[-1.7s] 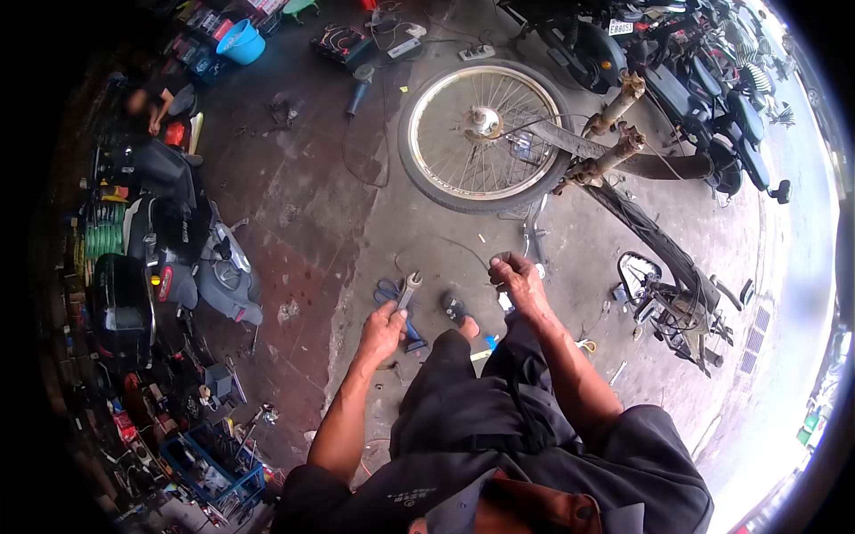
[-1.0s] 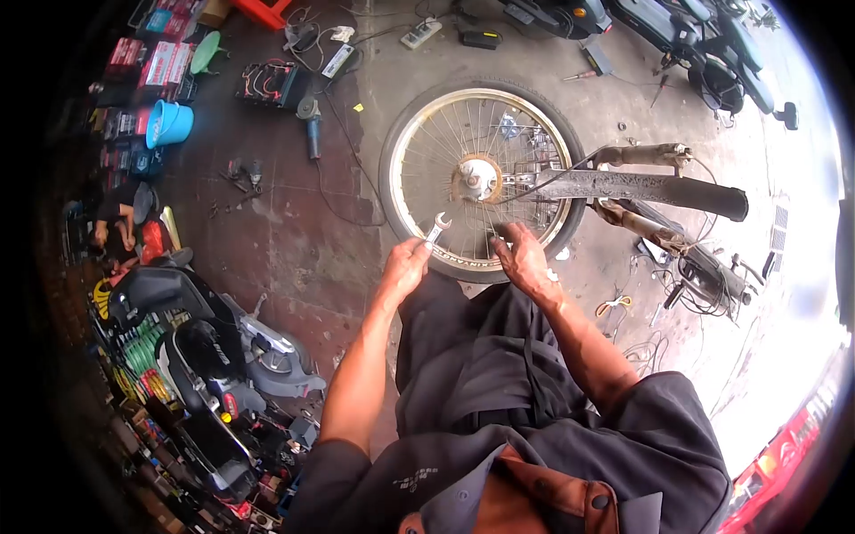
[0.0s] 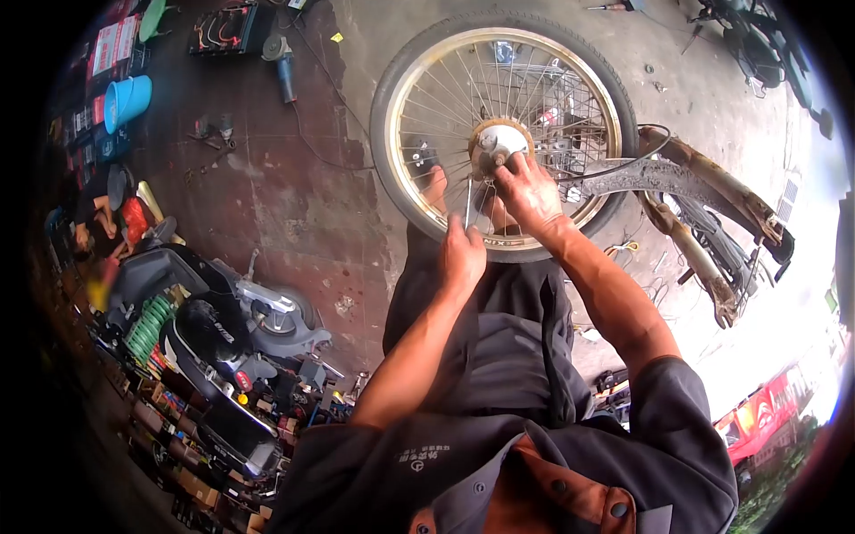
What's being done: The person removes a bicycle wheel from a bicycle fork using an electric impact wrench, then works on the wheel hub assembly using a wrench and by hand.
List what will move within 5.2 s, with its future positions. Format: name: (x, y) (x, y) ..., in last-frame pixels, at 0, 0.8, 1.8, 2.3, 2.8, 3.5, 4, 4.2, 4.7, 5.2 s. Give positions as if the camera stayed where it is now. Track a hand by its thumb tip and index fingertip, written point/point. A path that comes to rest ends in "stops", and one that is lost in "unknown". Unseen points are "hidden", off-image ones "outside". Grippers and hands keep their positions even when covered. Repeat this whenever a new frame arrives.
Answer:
silver open-end wrench: (468, 207) (473, 204) (455, 208) (463, 214) (468, 207) (470, 206) (448, 145) (421, 130) (460, 203) (452, 141)
left hand: (473, 228)/(460, 214) (480, 217)/(475, 205) (467, 207)/(461, 196) (472, 224)/(463, 207) (481, 231)/(473, 214) (482, 229)/(475, 213) (446, 127)/(447, 139) (418, 117)/(417, 126) (465, 210)/(459, 199) (456, 126)/(451, 140)

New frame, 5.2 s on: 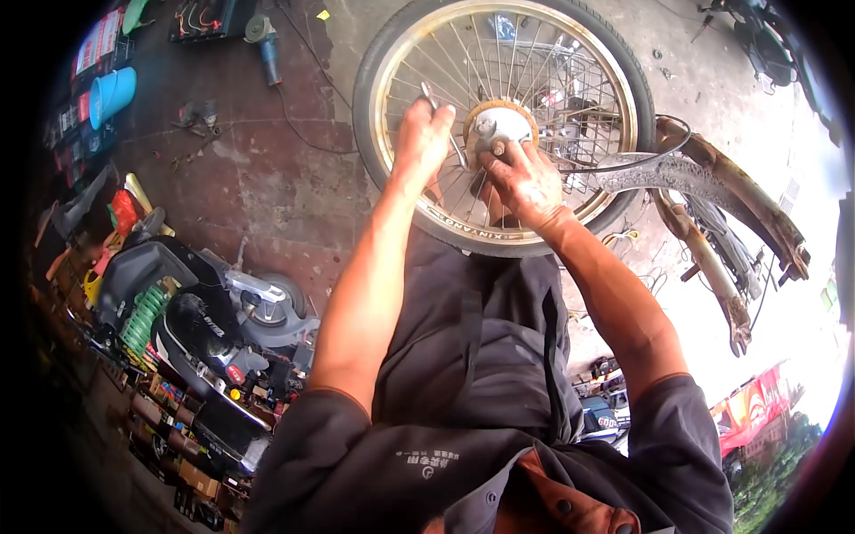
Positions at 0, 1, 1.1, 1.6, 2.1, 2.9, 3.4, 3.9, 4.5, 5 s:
silver open-end wrench: (445, 127) (448, 182) (447, 176) (448, 172) (474, 176) (455, 189) (454, 182) (450, 180) (442, 175) (451, 181)
left hand: (449, 109)/(443, 125) (463, 156)/(461, 154) (459, 156)/(459, 157) (461, 154)/(462, 162) (479, 147)/(490, 158) (463, 151)/(476, 164) (456, 152)/(472, 169) (456, 154)/(467, 180) (455, 158)/(459, 174) (458, 159)/(467, 178)
right hand: (496, 181)/(484, 157) (499, 178)/(486, 157) (502, 177)/(486, 162) (500, 177)/(485, 160) (522, 170)/(519, 162) (493, 181)/(494, 175) stops

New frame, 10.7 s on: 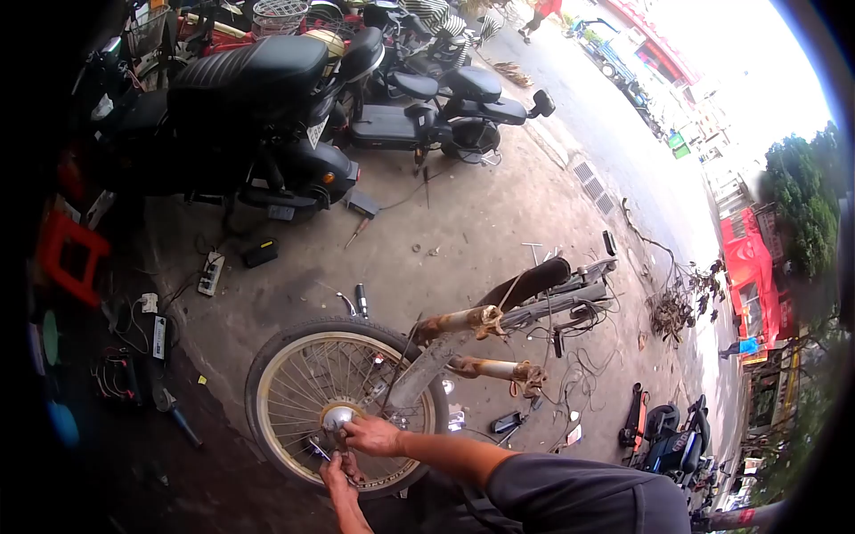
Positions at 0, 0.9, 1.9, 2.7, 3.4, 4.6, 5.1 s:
silver open-end wrench: (329, 459) (328, 457) (329, 462) (321, 451) (293, 490) (339, 464) (336, 460)
left hand: (332, 450)/(342, 457) (329, 446)/(344, 456) (335, 459)/(336, 452) (330, 451)/(331, 447) (305, 486)/(299, 487) (323, 451)/(335, 449) (323, 447)/(337, 451)

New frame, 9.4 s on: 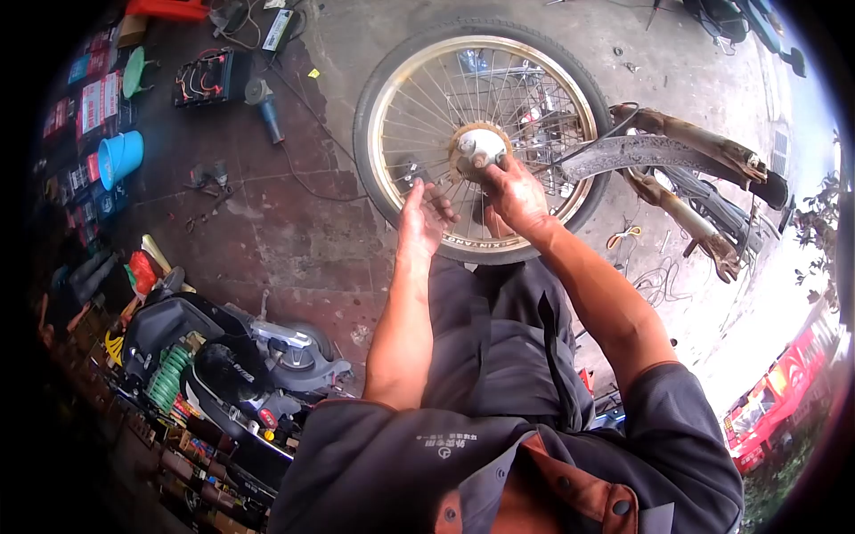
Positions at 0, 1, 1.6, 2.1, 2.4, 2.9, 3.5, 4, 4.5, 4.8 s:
silver open-end wrench: (429, 202) (427, 199) (436, 189) (432, 188) (434, 183) (428, 197) (425, 188) (418, 197) (412, 190) (412, 194)
left hand: (417, 179)/(436, 187) (415, 177)/(434, 186) (435, 166)/(439, 182) (432, 169)/(438, 175) (434, 164)/(440, 171) (430, 171)/(438, 181) (431, 171)/(434, 176) (434, 174)/(435, 178) stops

